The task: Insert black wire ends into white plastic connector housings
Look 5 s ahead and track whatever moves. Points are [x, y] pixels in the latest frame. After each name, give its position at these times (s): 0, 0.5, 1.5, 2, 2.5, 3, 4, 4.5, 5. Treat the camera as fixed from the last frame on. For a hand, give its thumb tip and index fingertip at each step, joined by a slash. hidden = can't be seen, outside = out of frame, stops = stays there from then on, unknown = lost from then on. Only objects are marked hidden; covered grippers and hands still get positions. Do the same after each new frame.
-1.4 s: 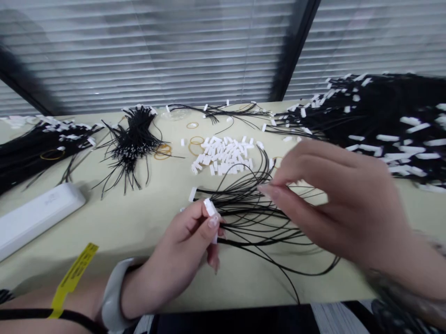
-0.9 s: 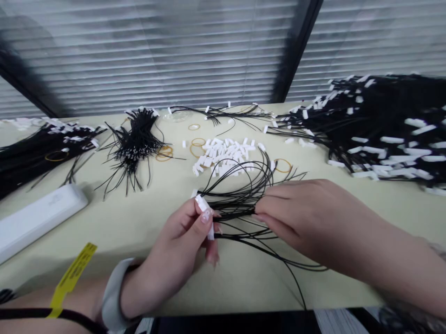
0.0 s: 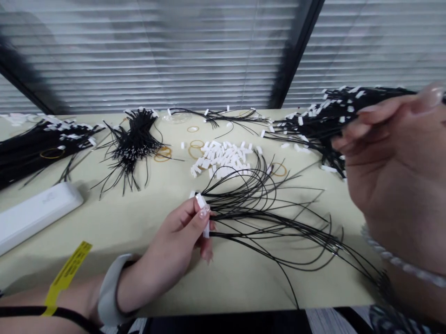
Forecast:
small white connector housing: [201, 201] [213, 213] [214, 218] [215, 221] [206, 206] [205, 205] [207, 206] [210, 212] [212, 215]
black wire bundle with white connector: [265, 218] [253, 234] [252, 238] [248, 248] [234, 219] [227, 218] [263, 222] [248, 232] [249, 234]
left hand: [211, 208]/[210, 222] [222, 221]/[218, 238] [222, 226]/[218, 243] [226, 230]/[221, 248] [216, 213]/[214, 231] [214, 211]/[210, 231] [215, 211]/[214, 228] [217, 220]/[216, 235] [218, 223]/[216, 238]
right hand: [393, 109]/[433, 44] [251, 204]/[251, 215] [249, 202]/[246, 212] [237, 211]/[238, 220] [244, 221]/[251, 231] [235, 231]/[244, 240] [355, 139]/[333, 96] [249, 204]/[242, 212] [249, 199]/[251, 212]

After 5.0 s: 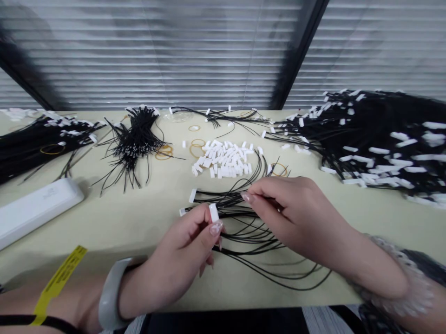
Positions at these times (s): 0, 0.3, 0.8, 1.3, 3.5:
small white connector housing: [214, 213] [215, 215] [215, 215] [216, 217] [196, 199]
black wire bundle with white connector: [251, 232] [251, 234] [251, 235] [252, 236] [257, 208]
left hand: [221, 221]/[218, 236] [222, 222]/[218, 238] [221, 223]/[214, 240] [222, 226]/[215, 244] [206, 206]/[208, 217]
right hand: [252, 197]/[253, 210] [253, 199]/[256, 212] [250, 201]/[272, 217] [244, 199]/[267, 217] [238, 224]/[232, 245]

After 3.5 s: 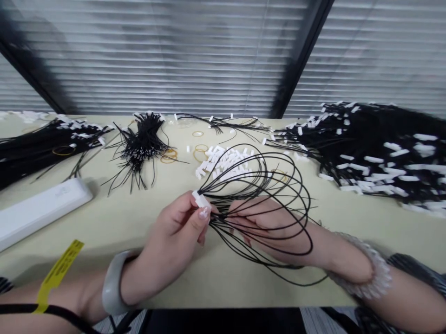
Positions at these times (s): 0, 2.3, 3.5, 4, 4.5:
small white connector housing: [201, 199] [205, 193] [214, 203] [218, 210] [210, 198]
black wire bundle with white connector: [258, 209] [253, 208] [238, 221] [245, 234] [248, 214]
left hand: [210, 206]/[212, 216] [216, 199]/[213, 210] [220, 212]/[221, 224] [226, 220]/[219, 235] [220, 206]/[214, 219]
right hand: [240, 223]/[234, 242] [272, 221]/[268, 230] [265, 211]/[244, 219] [257, 214]/[241, 224] [260, 201]/[255, 207]

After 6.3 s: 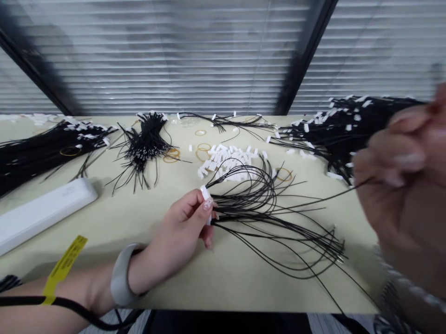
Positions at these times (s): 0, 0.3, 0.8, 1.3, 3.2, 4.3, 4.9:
small white connector housing: [206, 194] [210, 199] [215, 213] [218, 222] [208, 210] [208, 195] [214, 203]
black wire bundle with white connector: [265, 215] [246, 214] [243, 231] [241, 235] [248, 196] [241, 215] [241, 223]
left hand: [213, 202]/[212, 214] [219, 206]/[217, 219] [220, 222]/[220, 235] [219, 227]/[219, 246] [213, 200]/[212, 202] [215, 204]/[217, 217] [224, 215]/[222, 224]
right hand: [412, 129]/[396, 79] [262, 201]/[260, 210] [249, 213]/[247, 224] [249, 219]/[251, 232] unknown

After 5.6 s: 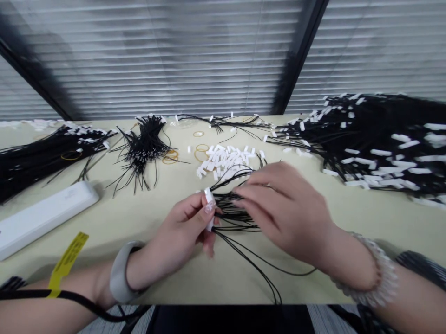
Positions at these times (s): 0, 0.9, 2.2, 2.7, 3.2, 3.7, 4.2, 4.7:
small white connector housing: [209, 197] [205, 194] [212, 200] [214, 204] stops
black wire bundle with white connector: [236, 213] [233, 202] [238, 219] [237, 224] [238, 230] stops
left hand: [219, 205]/[215, 218] [215, 200]/[211, 215] [222, 210]/[219, 220] [223, 212]/[218, 225] [223, 215]/[220, 229] [227, 216]/[223, 229] [222, 213]/[218, 228] [223, 215]/[219, 230]
right hand: [251, 202]/[244, 206] [237, 221]/[249, 243] [245, 204]/[251, 219] [243, 209]/[253, 223] [243, 210]/[249, 224] [241, 213]/[245, 225] [245, 211]/[248, 223] [246, 211]/[247, 222]

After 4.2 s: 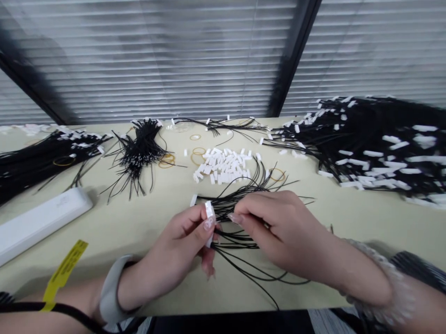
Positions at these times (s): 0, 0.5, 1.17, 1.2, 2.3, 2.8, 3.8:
black wire bundle with white connector: [236, 238] [236, 238] [237, 237] [237, 237] [236, 239] [237, 239] [245, 258]
right hand: [242, 215]/[245, 228] [243, 216]/[244, 227] [246, 216]/[244, 225] [246, 216]/[244, 225] [243, 218]/[248, 229] [242, 217]/[252, 233] [253, 227]/[248, 232]

